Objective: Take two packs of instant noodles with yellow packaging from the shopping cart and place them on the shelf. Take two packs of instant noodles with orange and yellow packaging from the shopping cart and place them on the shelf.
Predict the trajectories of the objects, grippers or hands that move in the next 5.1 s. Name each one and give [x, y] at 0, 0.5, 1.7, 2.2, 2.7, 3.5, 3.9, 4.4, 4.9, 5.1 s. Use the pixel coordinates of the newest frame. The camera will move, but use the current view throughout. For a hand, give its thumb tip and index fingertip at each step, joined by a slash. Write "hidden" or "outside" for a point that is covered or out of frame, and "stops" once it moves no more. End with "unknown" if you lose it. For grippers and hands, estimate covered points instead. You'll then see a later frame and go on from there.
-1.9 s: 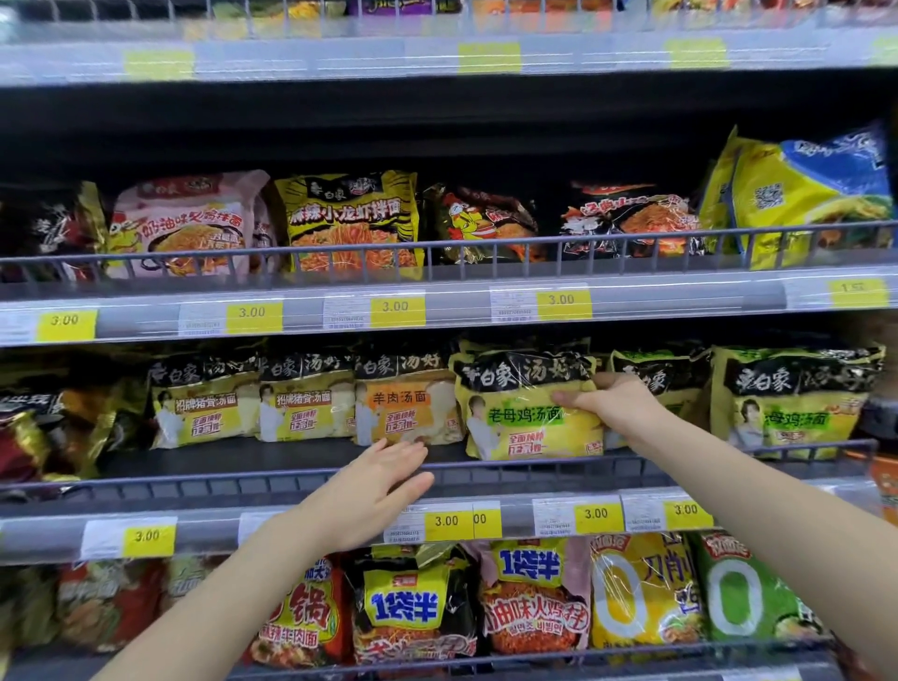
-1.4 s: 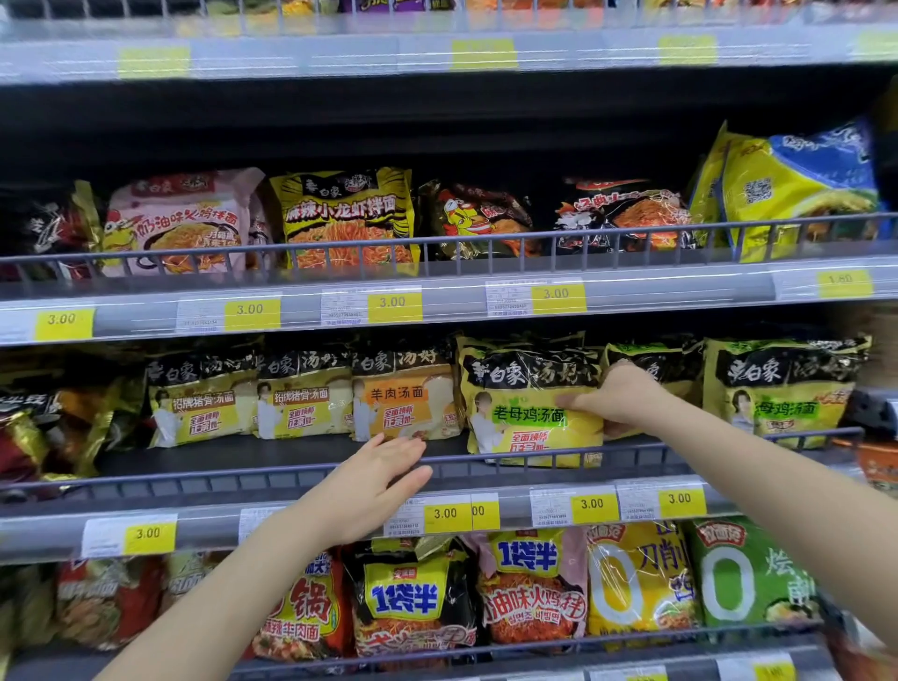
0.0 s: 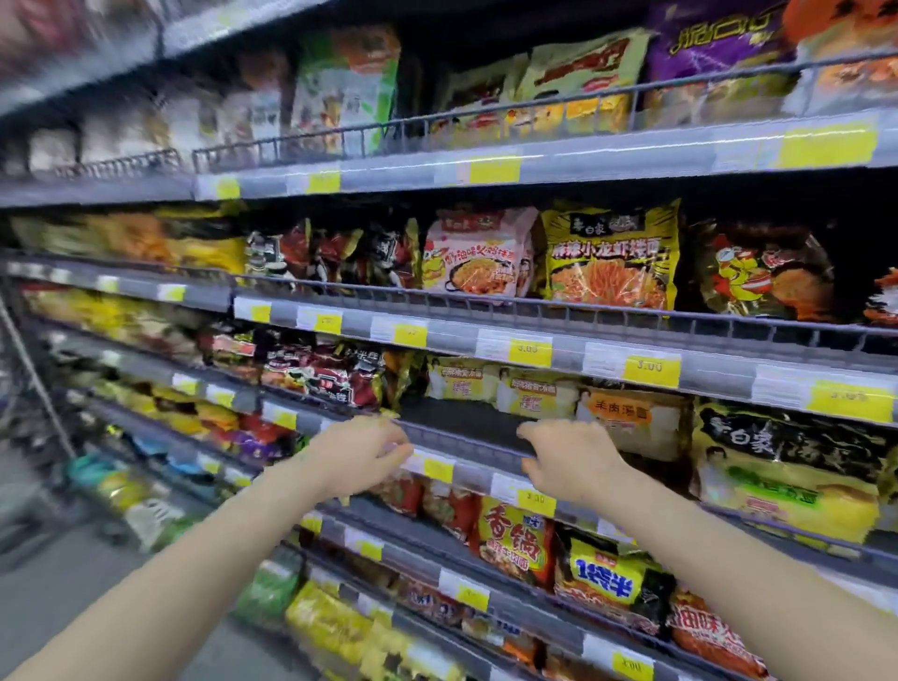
left hand: [414, 440]/[410, 443] [91, 510]/[87, 508] outside outside outside outside outside outside outside outside
right hand: [518, 440]/[516, 424] [246, 450]/[251, 447] outside outside outside outside outside outside outside outside

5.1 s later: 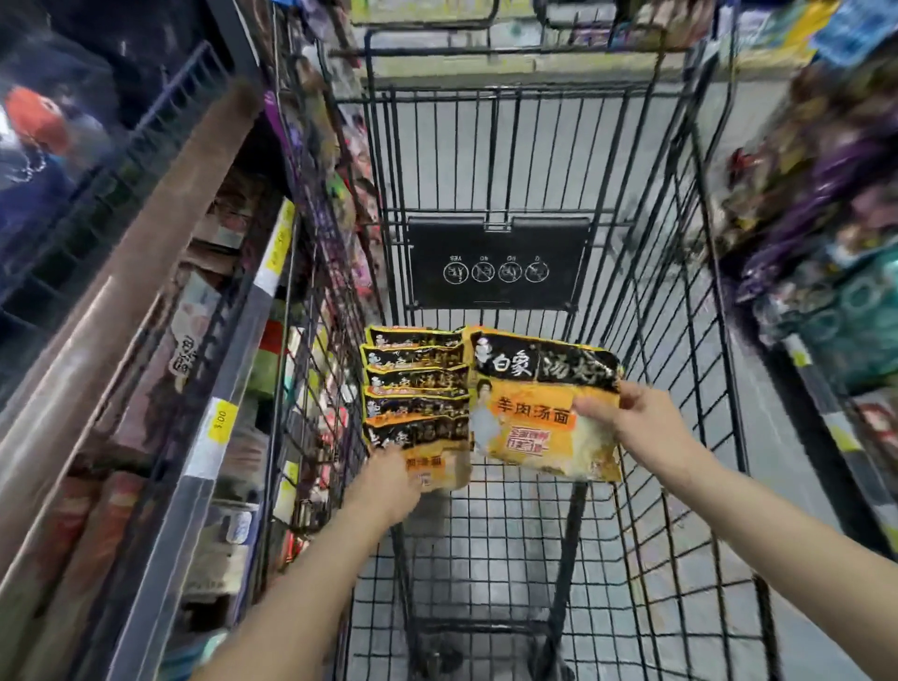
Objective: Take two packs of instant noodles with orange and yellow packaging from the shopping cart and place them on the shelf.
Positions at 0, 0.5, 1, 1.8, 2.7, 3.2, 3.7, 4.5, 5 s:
orange and yellow noodle pack: [543, 406] [553, 400] [554, 396] outside hidden hidden hidden hidden hidden
orange and yellow noodle pack: [420, 451] [419, 452] [434, 460] [559, 20] hidden hidden hidden hidden hidden
left hand: [412, 473]/[398, 459] [408, 472]/[388, 459] [423, 473]/[402, 460] outside unknown
right hand: [571, 403]/[578, 399] [585, 398]/[585, 405] [587, 395]/[585, 398] outside unknown

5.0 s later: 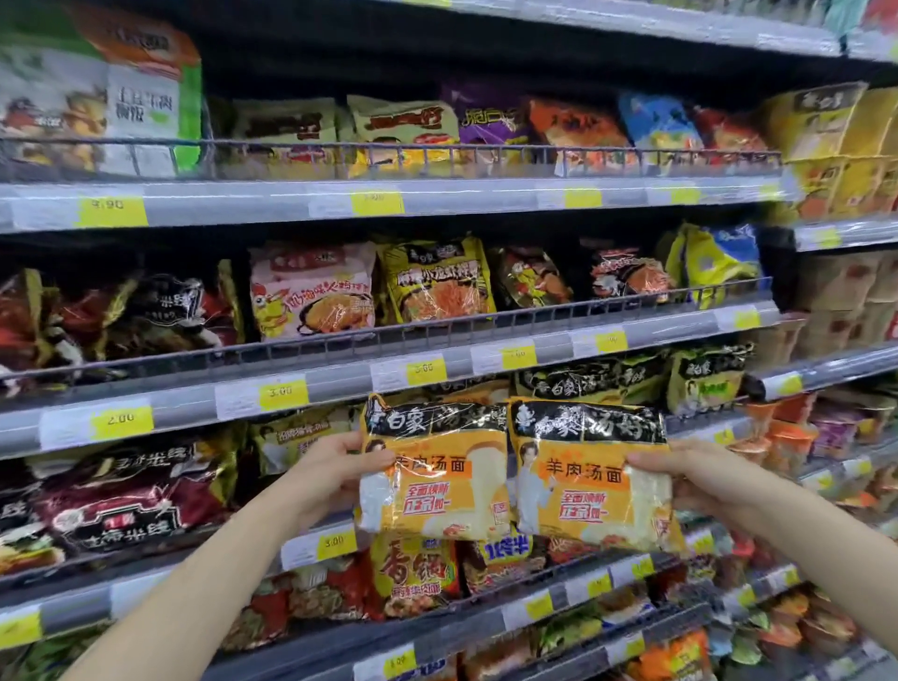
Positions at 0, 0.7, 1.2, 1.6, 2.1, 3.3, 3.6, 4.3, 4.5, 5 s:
orange and yellow noodle pack: [589, 475] [571, 453] [528, 411] [489, 413] [490, 416] [522, 402] [522, 402] hidden hidden hidden
orange and yellow noodle pack: [434, 468] [451, 463] [413, 459] [391, 464] [389, 458] [444, 437] [485, 405] [489, 416] [493, 418] [471, 416]
left hand: [404, 468]/[396, 458] [442, 465]/[417, 448] [411, 473]/[375, 458] [391, 481]/[342, 459] [381, 475]/[331, 452] [421, 437]/[419, 443] [422, 481]/[399, 463] [444, 508]/[398, 466] [428, 502]/[398, 464] [431, 521]/[397, 466]
right hand: [620, 458]/[619, 470] [592, 442]/[586, 450] [540, 391]/[549, 396] [495, 398]/[511, 398] [505, 413]/[515, 408] [476, 434]/[476, 434] [503, 400]/[511, 401] [506, 419]/[526, 413] [509, 419]/[541, 424] [485, 468]/[468, 411]

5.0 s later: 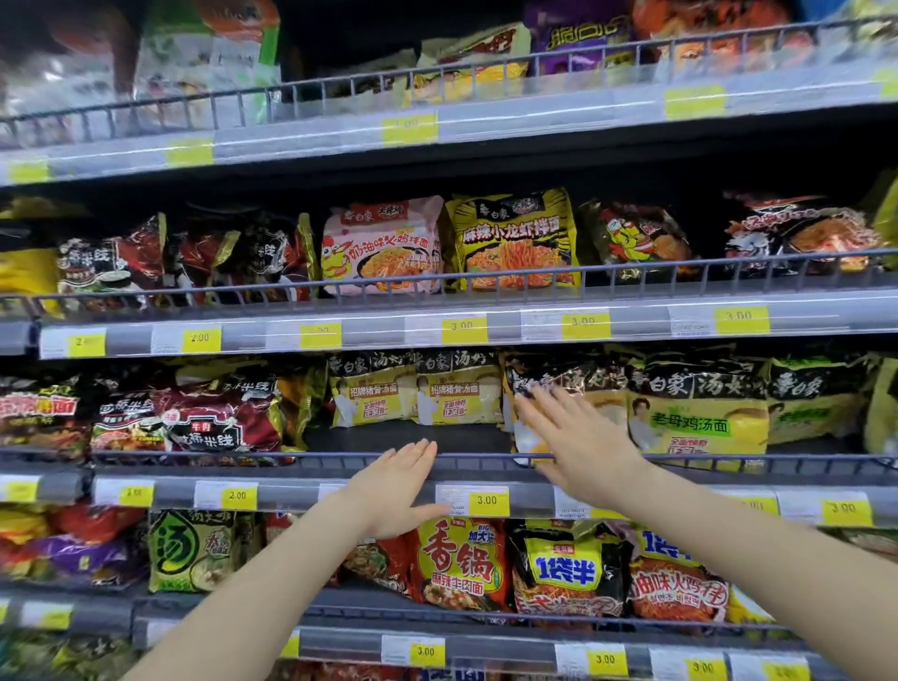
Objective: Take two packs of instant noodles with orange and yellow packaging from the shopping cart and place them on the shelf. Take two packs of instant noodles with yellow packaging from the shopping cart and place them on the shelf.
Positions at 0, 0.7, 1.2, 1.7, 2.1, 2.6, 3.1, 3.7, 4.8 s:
left hand: [453, 501]/[435, 437] [15, 576]/[21, 522] outside unknown
right hand: [530, 459]/[519, 389] [139, 522]/[153, 460] outside unknown

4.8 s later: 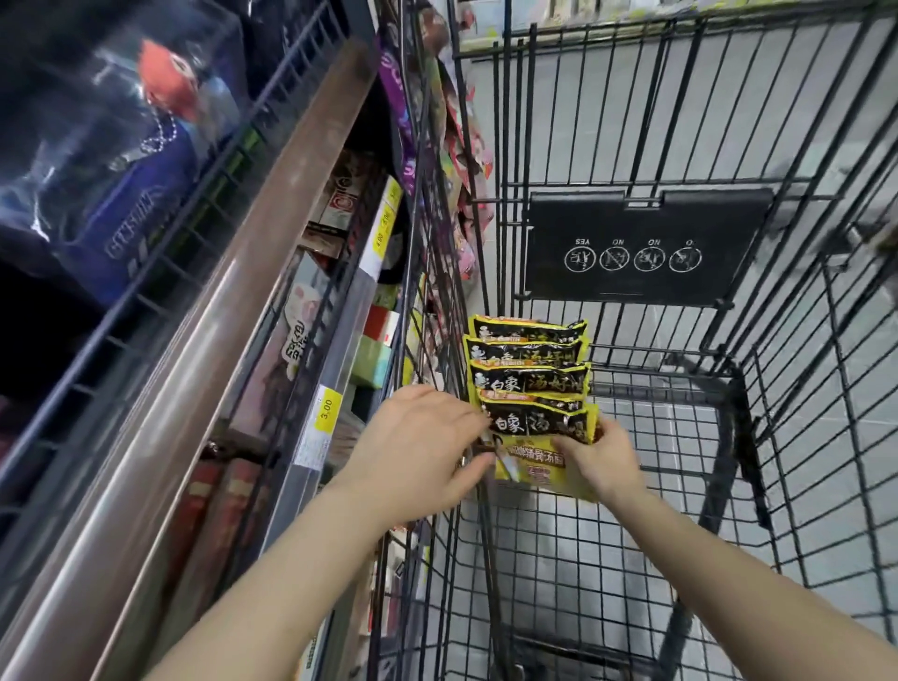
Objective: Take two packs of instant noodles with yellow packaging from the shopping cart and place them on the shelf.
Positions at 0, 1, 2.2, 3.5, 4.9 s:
yellow noodle pack with brown label: [540, 447] [790, 417] [779, 421] hidden hidden
yellow noodle pack with brown label: [529, 383] [532, 401] [564, 413] hidden hidden
left hand: [496, 456]/[477, 446] [526, 426]/[501, 419] [562, 410]/[525, 379] unknown
right hand: [551, 439]/[566, 429] [822, 386]/[832, 401] [815, 391]/[809, 392] unknown

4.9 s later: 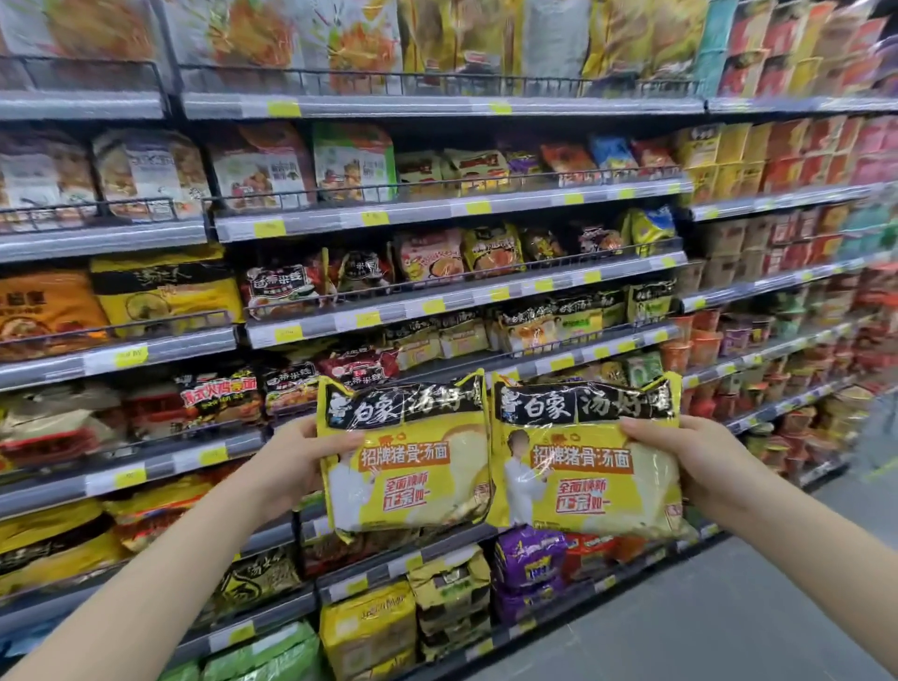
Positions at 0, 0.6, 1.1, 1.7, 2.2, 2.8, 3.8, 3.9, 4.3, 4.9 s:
yellow noodle pack with brown label: [586, 455] [559, 356] [522, 351] [486, 333] [465, 333] [463, 336] [472, 328] stops
yellow noodle pack with brown label: [406, 454] [448, 364] [437, 356] [412, 366] [412, 354] [412, 355] [426, 355] [427, 354] [441, 340] [415, 345]
left hand: [369, 435]/[366, 433] [428, 353]/[417, 353] [420, 347]/[409, 352] [394, 361]/[389, 363] [403, 350]/[391, 350] [400, 351]/[389, 351] [407, 346]/[404, 348] [408, 343]/[405, 345] [419, 362]/[406, 344] [426, 391]/[413, 366]
right hand: [611, 427]/[626, 420] [571, 331]/[588, 332] [534, 335]/[541, 339] [495, 323]/[505, 325] [472, 321]/[480, 325] [485, 325]/[483, 316] [444, 352]/[443, 351] [444, 352]/[444, 352] [458, 340]/[457, 339] [429, 341]/[439, 335]

